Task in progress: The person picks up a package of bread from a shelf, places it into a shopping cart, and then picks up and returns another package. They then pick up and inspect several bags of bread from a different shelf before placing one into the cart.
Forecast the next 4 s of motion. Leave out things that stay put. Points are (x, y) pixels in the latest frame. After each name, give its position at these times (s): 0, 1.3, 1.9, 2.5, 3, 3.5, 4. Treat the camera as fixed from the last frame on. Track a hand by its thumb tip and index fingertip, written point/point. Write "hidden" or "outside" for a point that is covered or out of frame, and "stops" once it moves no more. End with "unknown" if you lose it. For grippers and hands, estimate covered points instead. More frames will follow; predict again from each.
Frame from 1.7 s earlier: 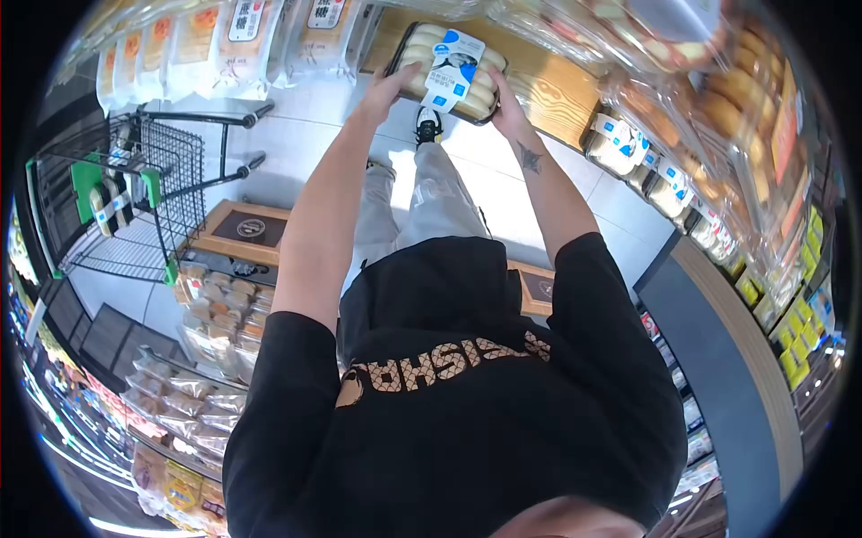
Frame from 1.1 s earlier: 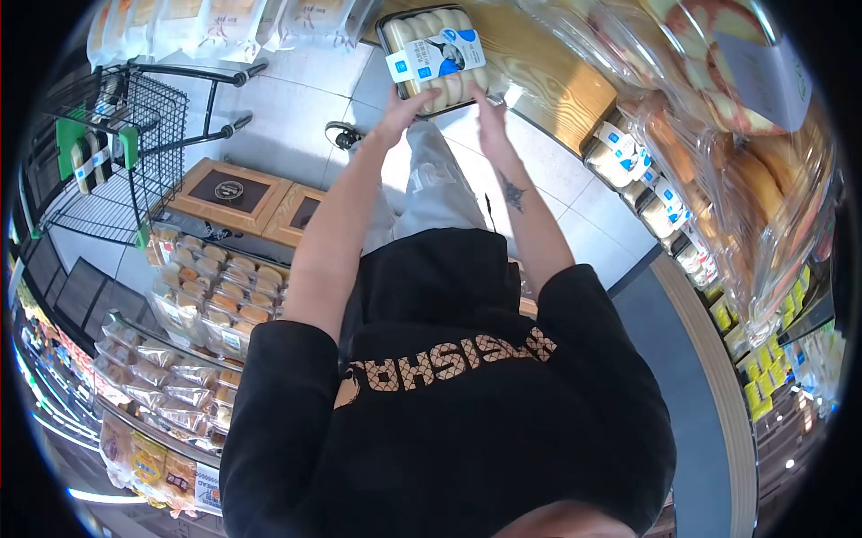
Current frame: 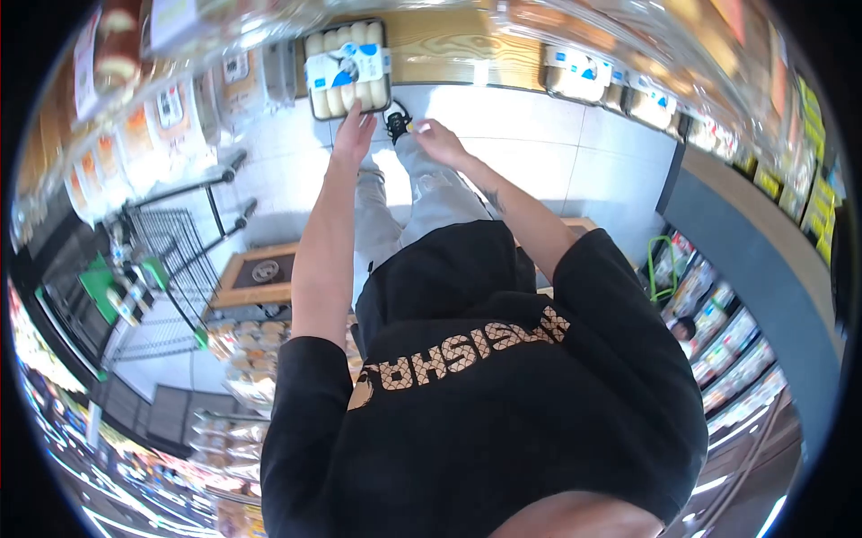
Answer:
tray of white rolls with blue label: (347, 70) (332, 61) (336, 54) stops
black wire shopping cart with green trim: (151, 282) (151, 282) (146, 330) (158, 317) (158, 321) (192, 295) (241, 299)
left hand: (358, 101)/(362, 103) (327, 89)/(292, 94) (179, 297)/(166, 308) (186, 293)/(187, 290) (214, 285)/(223, 287) (281, 279)/(280, 280) (334, 282)/(335, 283)
right hand: (412, 133)/(420, 126) (352, 64)/(371, 41) (478, 192)/(477, 177) (391, 254)/(393, 232) (356, 259)/(357, 240) (504, 207)/(501, 195) (463, 165)/(459, 152)

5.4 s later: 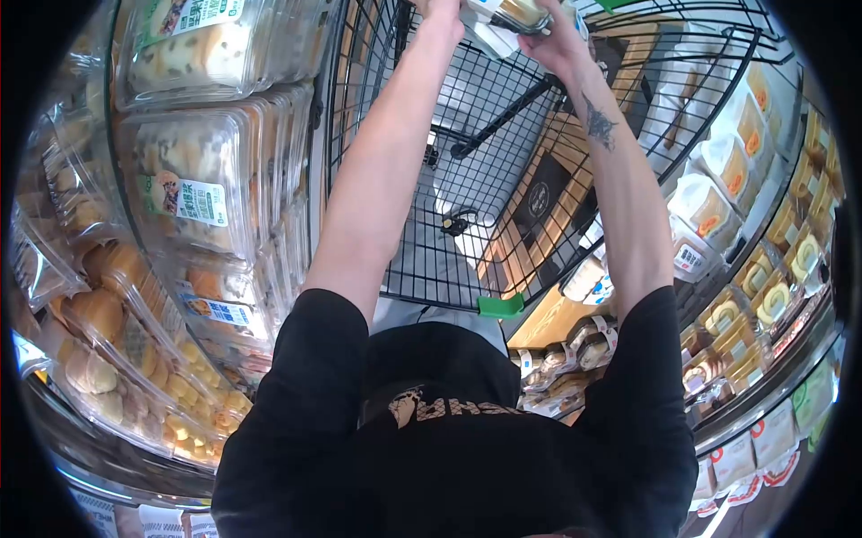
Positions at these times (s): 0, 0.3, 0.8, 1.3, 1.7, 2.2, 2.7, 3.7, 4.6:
tray of white rolls with blue label: (519, 11) (575, 109) (574, 509) (531, 506) (538, 487) (553, 475) (561, 475) (572, 363) (570, 329)
left hand: outside (501, 66)/(497, 60) (497, 394)/(490, 358) (461, 451)/(470, 416) (483, 430)/(485, 408) (502, 433)/(496, 408) (512, 440)/(515, 410) (562, 351)/(557, 328) (567, 334)/(553, 310)
right hand: outside (550, 150)/(553, 131) (538, 410)/(547, 370) (523, 453)/(533, 423) (553, 433)/(541, 416) (540, 431)/(550, 406) (540, 442)/(567, 419) (563, 351)/(555, 336) (559, 330)/(553, 318)

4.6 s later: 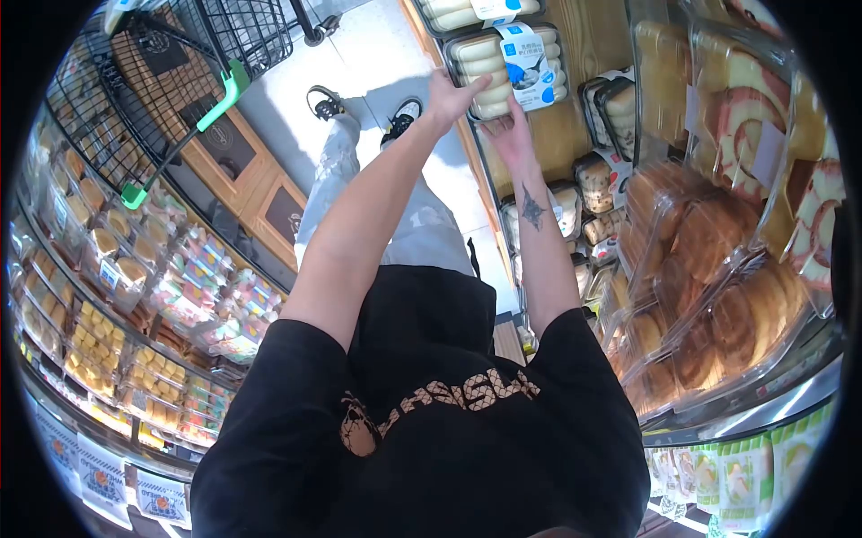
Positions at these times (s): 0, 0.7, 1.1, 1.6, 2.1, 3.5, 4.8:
tray of white rolls with blue label: hidden hidden hidden hidden outside (128, 251) (477, 226)
left hand: (497, 79)/(464, 71) (460, 40)/(423, 15) (433, 78)/(423, 61) (90, 68)/(106, 52) unknown
right hand: (513, 97)/(503, 93) (513, 96)/(502, 96) (484, 149)/(480, 142) (94, 92)/(115, 76) unknown

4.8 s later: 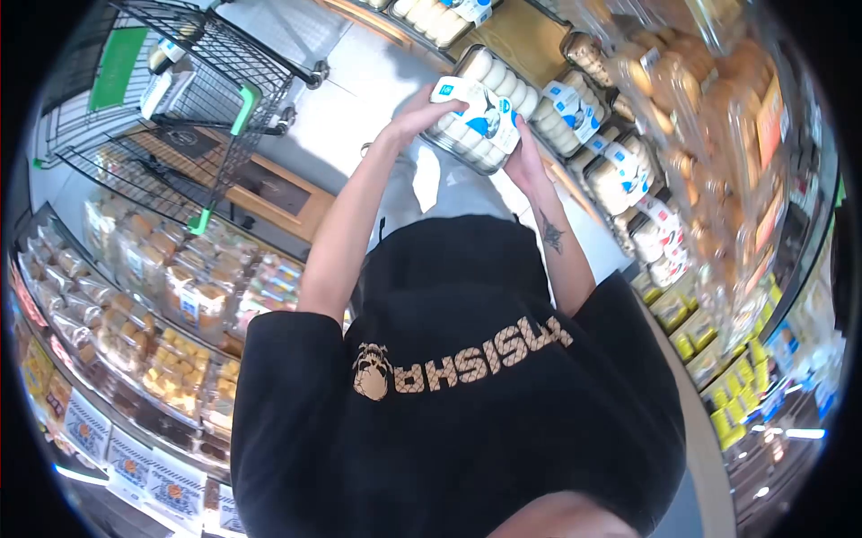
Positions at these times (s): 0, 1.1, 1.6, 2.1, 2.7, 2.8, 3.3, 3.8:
tray of white rolls with blue label: (481, 110) (495, 71) (503, 48) stops
left hand: (466, 106)/(448, 88) (475, 78)/(466, 92) (485, 58)/(459, 65) (429, 118)/(430, 120) (157, 100)/(169, 94) (158, 82)/(171, 81) (154, 49)/(174, 50) (155, 59)/(168, 68)
right hand: (519, 115)/(498, 110) (521, 90)/(497, 110) (521, 64)/(496, 83) (486, 112)/(476, 121) (187, 90)/(193, 73) (168, 102)/(171, 87) (210, 102)/(206, 90) (186, 82)/(206, 72)

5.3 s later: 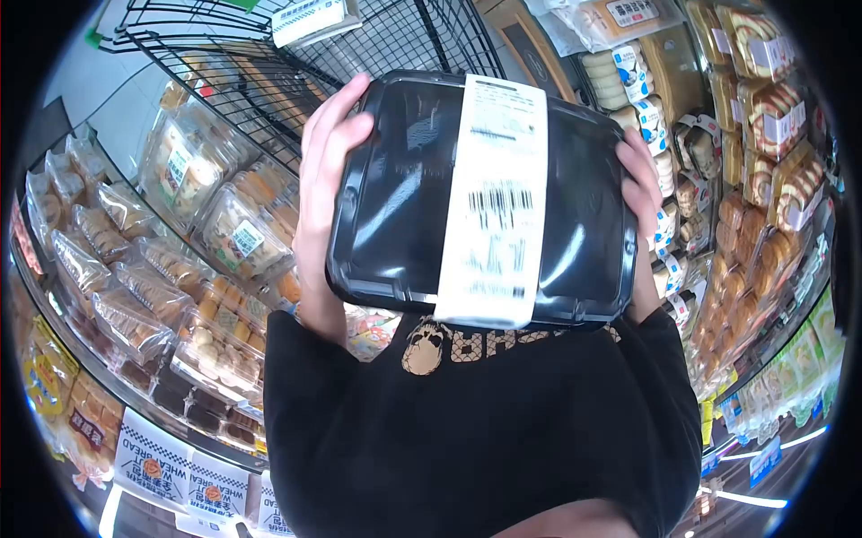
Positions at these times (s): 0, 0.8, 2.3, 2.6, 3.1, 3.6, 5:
tray of white rolls with blue label: (660, 175) (660, 175) (660, 175) (645, 192) (660, 210) (664, 207) hidden
tray of white rolls with blue label: (482, 199) (617, 245) (659, 253) (660, 250) (660, 250) (660, 250) hidden
white whole wheat bread bag: (314, 19) (314, 19) (314, 19) (314, 19) (314, 19) (314, 19) (328, 36)
left hand: (392, 156)/(363, 105) (653, 214)/(636, 173) (668, 245)/(660, 223) (645, 192)/(614, 183) (637, 200)/(628, 204) (562, 236)/(557, 227) (315, 49)/(325, 43)
right hand: (581, 184)/(617, 179) (650, 285)/(652, 250) (662, 271)/(648, 258) (655, 266)/(640, 254) (644, 216)/(638, 212) (569, 226)/(568, 213) outside

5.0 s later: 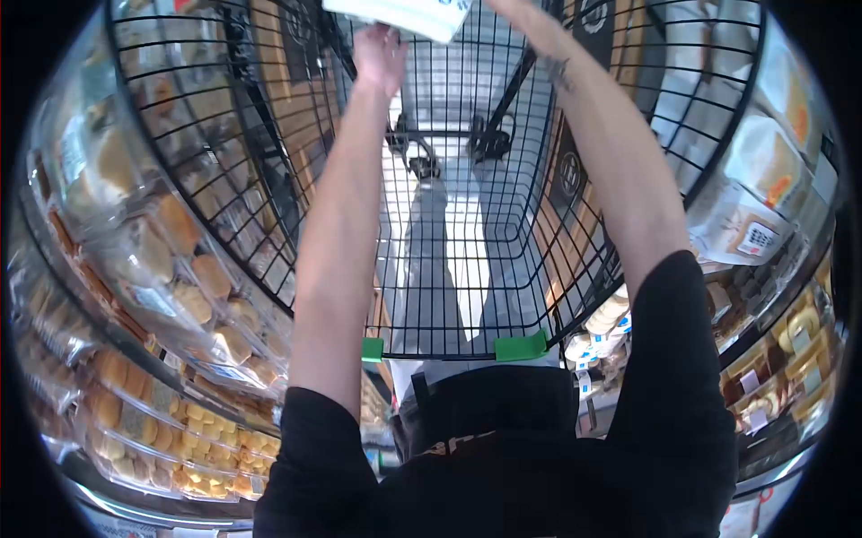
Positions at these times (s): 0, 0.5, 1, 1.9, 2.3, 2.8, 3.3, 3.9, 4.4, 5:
white whole wheat bread bag: (400, 11) (410, 21) (405, 88) outside outside outside outside outside outside outside
left hand: (372, 26)/(391, 21) (359, 25)/(366, 24) unknown
right hand: outside outside/(474, 7) unknown

